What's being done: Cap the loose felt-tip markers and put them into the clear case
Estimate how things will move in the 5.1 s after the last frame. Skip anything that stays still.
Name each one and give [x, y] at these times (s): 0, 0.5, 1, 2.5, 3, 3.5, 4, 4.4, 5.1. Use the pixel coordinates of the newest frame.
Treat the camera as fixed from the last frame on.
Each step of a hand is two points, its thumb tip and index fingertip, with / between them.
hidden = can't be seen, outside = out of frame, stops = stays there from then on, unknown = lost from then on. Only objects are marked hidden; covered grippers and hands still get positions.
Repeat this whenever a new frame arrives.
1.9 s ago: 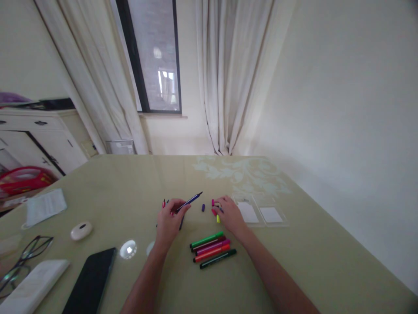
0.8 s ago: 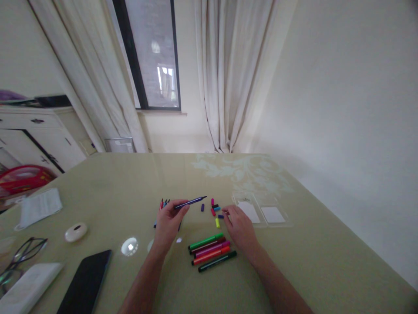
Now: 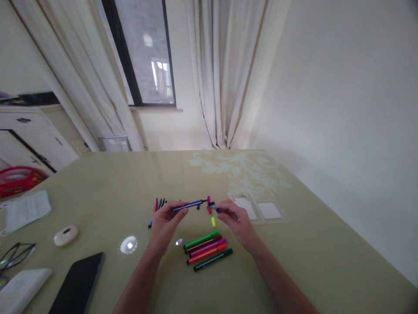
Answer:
dark blue marker: [189, 206] [195, 210] [201, 212] [205, 241] [203, 248] stops
purple marker: [174, 223] [174, 223] [174, 223] [177, 211] [178, 204] [180, 200] [196, 205] [201, 208] [202, 208]
dark blue marker cap: [219, 210] [219, 207] [218, 211] [220, 230] [218, 239] stops
purple marker cap: [198, 207] [198, 207] [198, 207] [198, 207] [198, 207] [201, 206] [226, 206] [224, 208] [224, 210]
left hand: [187, 209]/[185, 205] [193, 214]/[191, 209] [198, 217]/[197, 210] [178, 212]/[177, 208] [179, 205]/[181, 201] [176, 198]/[178, 199] [193, 208]/[192, 205] [198, 212]/[197, 206] [198, 213]/[197, 207]
right hand: [217, 214]/[213, 209] [219, 211]/[217, 206] [217, 214]/[216, 208] [213, 238]/[211, 235] [208, 220]/[207, 223] [202, 208]/[201, 209] [224, 207]/[222, 203] [224, 210]/[224, 206] [223, 213]/[226, 205]

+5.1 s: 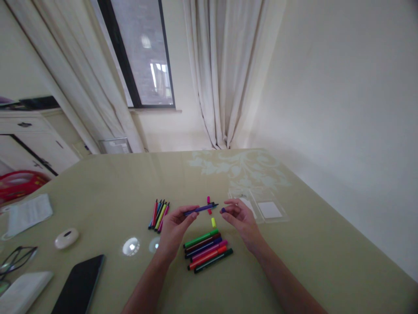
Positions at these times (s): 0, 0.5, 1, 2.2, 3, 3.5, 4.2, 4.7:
purple marker: [201, 208] [203, 211] [204, 213] [211, 217] [210, 216] [210, 217] [202, 238] [202, 238]
red marker: [155, 214] [155, 214] [155, 214] [155, 214] [155, 214] [155, 214] [154, 210] [180, 204]
purple marker cap: [223, 210] [229, 209] [227, 210] [226, 215] [225, 215] [225, 217] [218, 239] [218, 239]
left hand: [198, 214]/[196, 207] [199, 216]/[199, 209] [202, 217]/[201, 211] [205, 222]/[206, 215] [204, 219]/[206, 216] [202, 220]/[204, 216] [155, 208]/[152, 205] [180, 204]/[181, 203]
right hand: [223, 213]/[225, 205] [228, 210]/[230, 208] [226, 211]/[228, 208] [220, 220]/[221, 217] [221, 218]/[220, 214] [218, 221]/[218, 218] [209, 218]/[208, 215] [204, 216]/[207, 209]

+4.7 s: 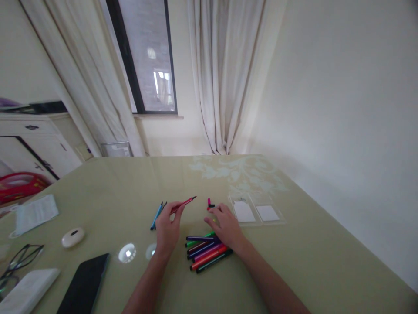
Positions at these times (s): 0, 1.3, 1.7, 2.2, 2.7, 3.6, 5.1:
red marker: [184, 205] [197, 209] [199, 210] [206, 213] [207, 219] [203, 224] [203, 224]
magenta marker: [171, 212] [171, 212] [171, 212] [171, 212] [171, 212] [173, 211] [204, 207]
red marker cap: [209, 209] [220, 209] [220, 209] [219, 212] [222, 216] [215, 222] [215, 222]
magenta marker cap: [209, 201] [209, 201] [209, 201] [209, 201] [209, 201] [209, 201] [221, 214]
left hand: [183, 206]/[183, 205] [193, 213]/[191, 208] [193, 214]/[193, 209] [198, 218]/[199, 213] [193, 211]/[196, 210] [175, 209]/[174, 212] [194, 212]/[193, 211]
right hand: [205, 218]/[208, 212] [221, 212]/[220, 208] [221, 212]/[220, 207] [220, 213]/[218, 210] [218, 218]/[216, 215] [209, 202]/[208, 202] [221, 215]/[221, 215]

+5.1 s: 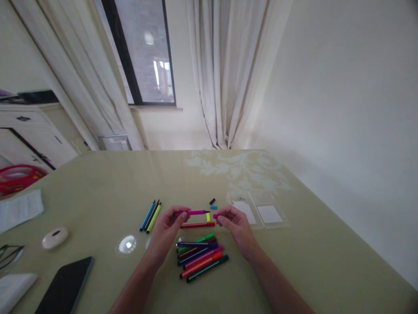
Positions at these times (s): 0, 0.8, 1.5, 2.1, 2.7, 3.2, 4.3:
magenta marker: [193, 213] [190, 209] [196, 215] [199, 220] [201, 221] [197, 231] [196, 230]
yellow marker: [154, 218] [154, 218] [154, 218] [154, 218] [154, 218] [155, 214] [180, 210]
magenta marker cap: [216, 216] [216, 217] [218, 214] [217, 221] [219, 221] [214, 226] [210, 228]
left hand: [187, 213]/[188, 211] [188, 213]/[187, 208] [195, 218]/[194, 214] [196, 221]/[196, 218] [195, 220]/[196, 216] [158, 212]/[157, 209] [182, 210]/[183, 208]
right hand: [217, 217]/[218, 216] [213, 223]/[213, 215] [217, 218]/[220, 213] [213, 224]/[219, 222] [213, 224]/[215, 223] [210, 226]/[208, 226] [214, 213]/[208, 207]

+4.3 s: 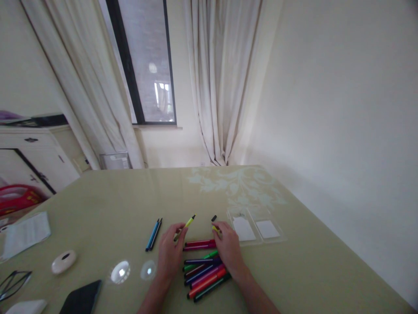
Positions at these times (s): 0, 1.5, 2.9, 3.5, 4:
yellow marker: [185, 228] [194, 229] [200, 235] [198, 253] [198, 253]
light blue marker: [152, 235] [152, 235] [152, 235] [155, 229] [159, 227]
yellow marker cap: [216, 229] [217, 225] [215, 234] [211, 249] [211, 249]
left hand: [186, 227]/[186, 226] [194, 232]/[193, 228] [199, 236]/[200, 233] [158, 229]/[152, 232] [160, 226]/[157, 228]
right hand: [215, 230]/[209, 223] [219, 227]/[218, 222] [212, 236]/[213, 234] [213, 230]/[210, 224] [222, 232]/[217, 231]

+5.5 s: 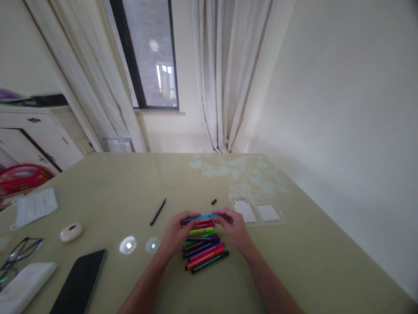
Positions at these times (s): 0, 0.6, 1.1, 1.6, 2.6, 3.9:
light blue marker: [199, 218] [199, 218] [195, 216] [196, 216] [200, 235] [200, 235]
black marker: [158, 212] [158, 212] [158, 212] [158, 212] [167, 208] [193, 213]
light blue marker cap: [214, 216] [213, 216] [210, 216] [210, 216] [213, 230] [213, 230]
left hand: [198, 219]/[200, 216] [199, 219]/[200, 215] [199, 216]/[198, 212] [199, 216]/[198, 212] [167, 205]/[167, 206] [195, 212]/[193, 206]
right hand: [214, 217]/[212, 214] [213, 217]/[211, 214] [211, 217]/[210, 212] [211, 216]/[210, 211] [212, 206]/[210, 202] [216, 211]/[214, 209]

